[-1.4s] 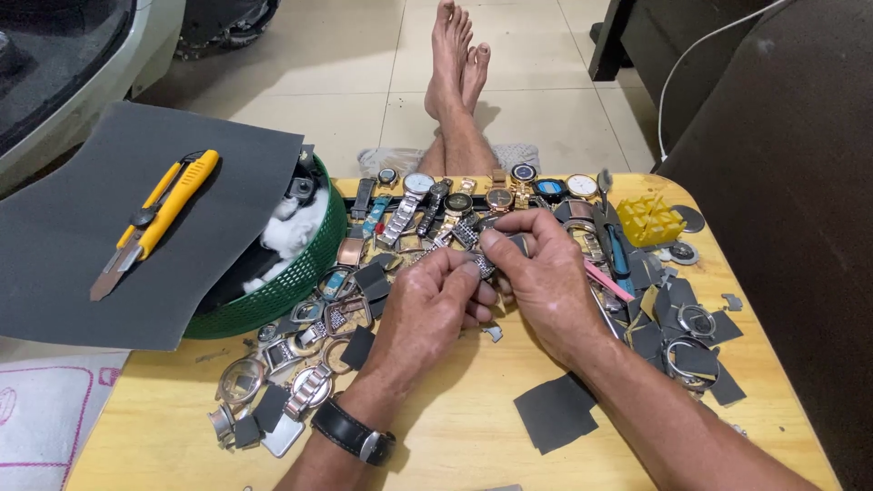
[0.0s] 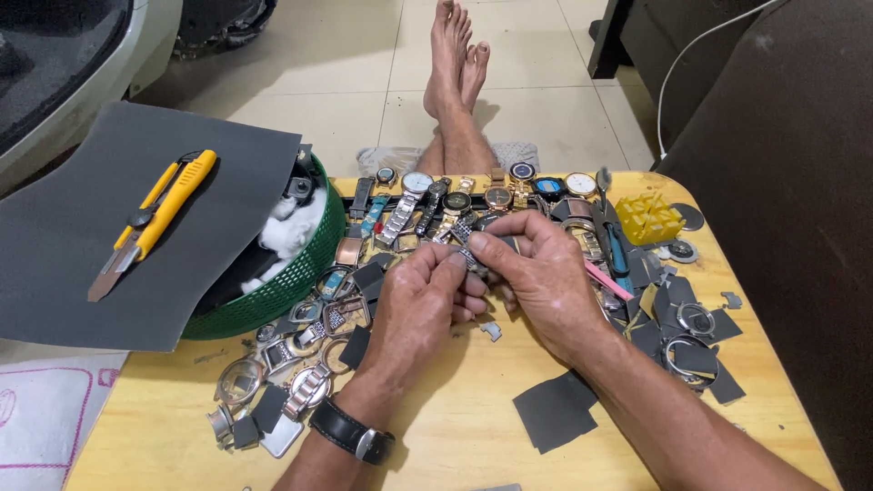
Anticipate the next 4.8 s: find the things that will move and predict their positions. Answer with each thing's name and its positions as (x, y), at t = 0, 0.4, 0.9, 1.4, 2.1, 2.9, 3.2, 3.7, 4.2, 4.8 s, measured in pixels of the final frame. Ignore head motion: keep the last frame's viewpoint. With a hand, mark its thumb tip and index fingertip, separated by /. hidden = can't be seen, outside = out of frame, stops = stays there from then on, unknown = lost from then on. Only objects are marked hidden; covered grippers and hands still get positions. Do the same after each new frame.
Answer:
small folded dark sandpaper piece: (501, 247) (496, 250) (493, 246) (494, 241) (482, 252) (481, 254) (491, 248) (476, 259) (474, 250) (486, 235)
left hand: (457, 261)/(474, 270) (464, 266)/(481, 271) (471, 261)/(481, 269) (469, 266)/(483, 278) (473, 272)/(489, 282) (454, 257)/(475, 270) (464, 264)/(482, 266) (460, 263)/(476, 264) (461, 258)/(475, 261) (457, 259)/(473, 268)
right hand: (474, 236)/(488, 230) (461, 240)/(476, 232) (471, 240)/(476, 230) (477, 240)/(489, 221) (481, 238)/(489, 218) (471, 241)/(477, 221) (474, 243)/(484, 216) (476, 241)/(469, 225) (473, 238)/(477, 214) (468, 237)/(482, 209)

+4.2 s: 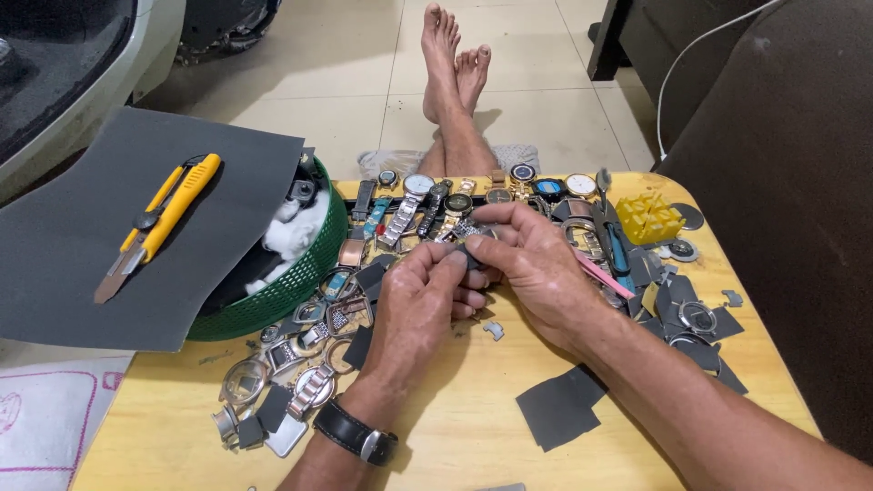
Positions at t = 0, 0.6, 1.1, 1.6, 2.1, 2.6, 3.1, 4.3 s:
small folded dark sandpaper piece: (473, 252) (485, 237) (491, 234) (487, 230) (493, 228) stops
right hand: (472, 240)/(476, 216) (467, 240)/(481, 212) (472, 231)/(487, 209) (469, 236)/(490, 203) (477, 223)/(492, 203) (478, 229)/(493, 204) (479, 228)/(492, 207) (477, 227)/(488, 210)

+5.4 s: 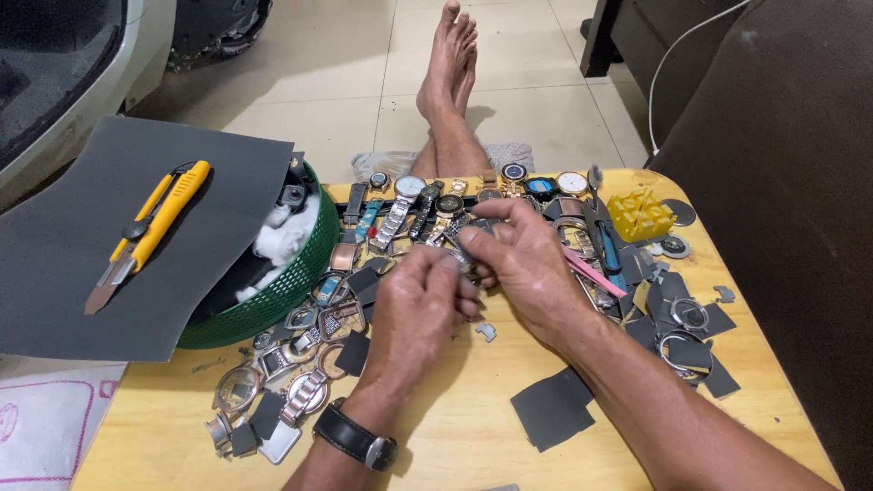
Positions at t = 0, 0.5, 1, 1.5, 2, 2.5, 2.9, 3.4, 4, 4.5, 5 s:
silver metal link watch band: (460, 254) (454, 251) (460, 254) (454, 242) (456, 234) (463, 253) (458, 251) (458, 250) (463, 247) (458, 247) (455, 247)
small folded dark sandpaper piece: (479, 230) (473, 240) (471, 237) (465, 257) (461, 257) (474, 237) (470, 253) (473, 257) (483, 234) (476, 251) (471, 256)
right hand: (461, 234)/(475, 209) (454, 242)/(468, 211) (464, 228)/(470, 218) (449, 243)/(465, 219) (447, 241)/(465, 219) (460, 229)/(476, 214) (453, 237)/(469, 214) (462, 235)/(457, 219) (467, 236)/(476, 216) stops

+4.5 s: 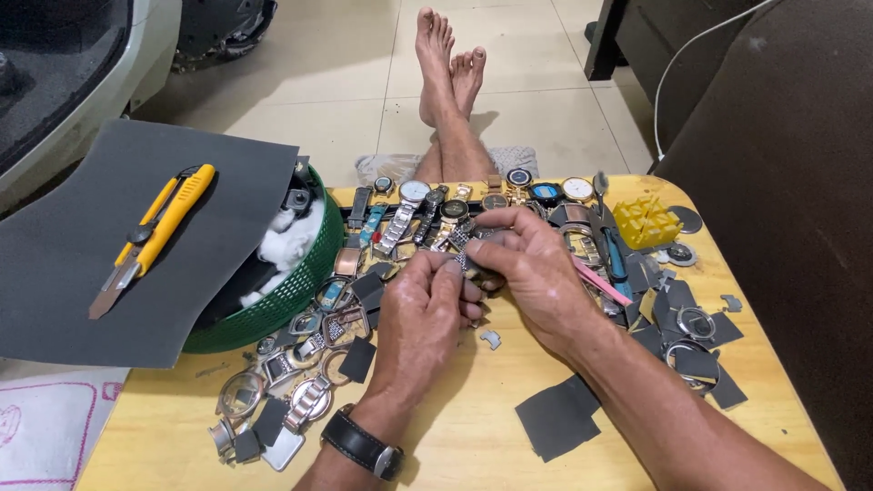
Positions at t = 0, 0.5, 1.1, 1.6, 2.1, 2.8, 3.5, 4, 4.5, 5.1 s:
right hand: (465, 247)/(477, 220) (463, 245)/(475, 222) (460, 252)/(474, 226) (465, 244)/(475, 223) (474, 238)/(480, 228) (476, 240)/(483, 224) (478, 240)/(483, 224) (461, 243)/(463, 233) (477, 237)/(482, 226) (471, 238)/(477, 230)

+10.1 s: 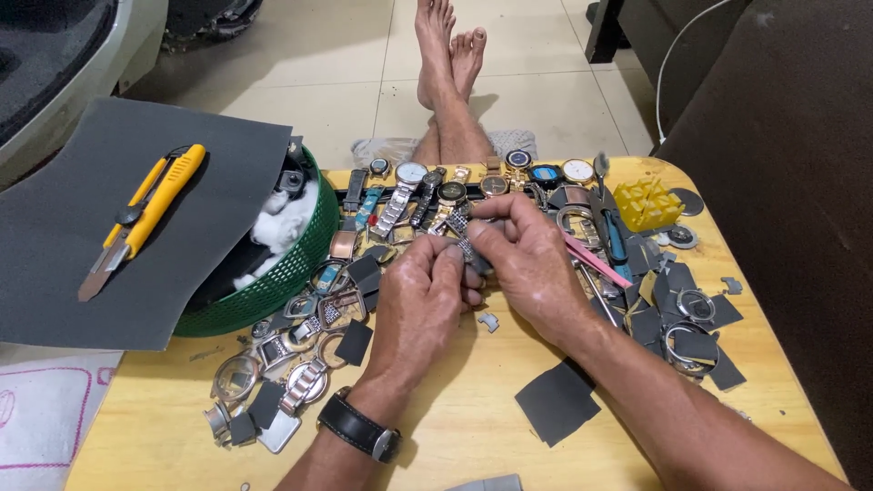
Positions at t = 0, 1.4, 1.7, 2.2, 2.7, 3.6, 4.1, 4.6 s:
small folded dark sandpaper piece: (480, 258) (479, 257) (474, 252) (478, 252) (479, 246) (490, 234) (499, 233) (501, 230)
right hand: (474, 226)/(474, 212) (475, 226)/(473, 220) (461, 230)/(465, 225) (476, 223)/(476, 210) (479, 219)/(480, 211) (460, 234)/(478, 207) (475, 229)/(488, 202) (470, 223)/(482, 212)

